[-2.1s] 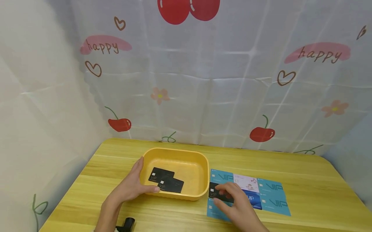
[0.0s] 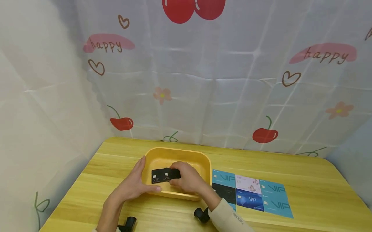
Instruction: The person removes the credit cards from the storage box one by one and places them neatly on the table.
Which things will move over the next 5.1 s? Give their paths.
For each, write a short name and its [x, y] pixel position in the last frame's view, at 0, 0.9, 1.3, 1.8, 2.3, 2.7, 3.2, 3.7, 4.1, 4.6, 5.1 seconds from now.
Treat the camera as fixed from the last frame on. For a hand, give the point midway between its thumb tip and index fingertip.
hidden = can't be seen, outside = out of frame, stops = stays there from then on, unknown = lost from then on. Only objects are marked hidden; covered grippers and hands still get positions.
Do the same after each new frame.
black VIP credit card: [172, 174] [173, 175] [173, 174] [173, 172] [174, 173] [186, 178] [202, 191] [226, 202] [239, 208] [253, 215] [254, 218]
right hand: [171, 175] [174, 177] [174, 176] [173, 173] [174, 174] [185, 179] [199, 190] [221, 202] [233, 208] [246, 215] [249, 219]

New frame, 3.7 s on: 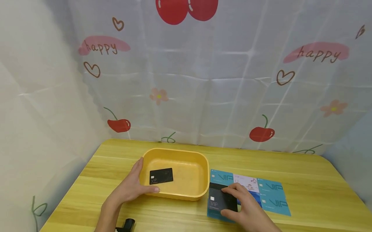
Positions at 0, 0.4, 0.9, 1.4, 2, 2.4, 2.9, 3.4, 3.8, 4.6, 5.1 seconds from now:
black VIP credit card: [223, 201] [236, 206] [251, 214] stops
right hand: [219, 201] [231, 208] [245, 214] [247, 218] [246, 219] [245, 219] [243, 218] [235, 211] [224, 201] [194, 181] [171, 178]

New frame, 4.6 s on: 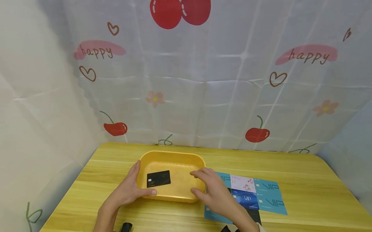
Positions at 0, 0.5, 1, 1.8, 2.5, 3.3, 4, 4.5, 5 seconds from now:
black VIP credit card: [159, 179] [159, 179] [158, 179] [157, 179] [156, 179] [156, 174] [161, 177] [175, 181] [193, 193]
right hand: [191, 182] [168, 180] [157, 179] [158, 182] [161, 180] [160, 175] [164, 179] [176, 183] [193, 195]

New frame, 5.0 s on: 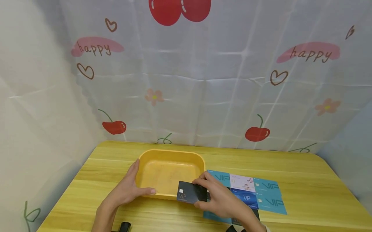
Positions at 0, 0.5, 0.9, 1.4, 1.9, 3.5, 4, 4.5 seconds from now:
black VIP credit card: [192, 193] [207, 197] [213, 199] [222, 206] [238, 214] hidden [275, 224] hidden
right hand: [192, 194] [207, 198] [212, 201] [221, 208] [237, 215] unknown

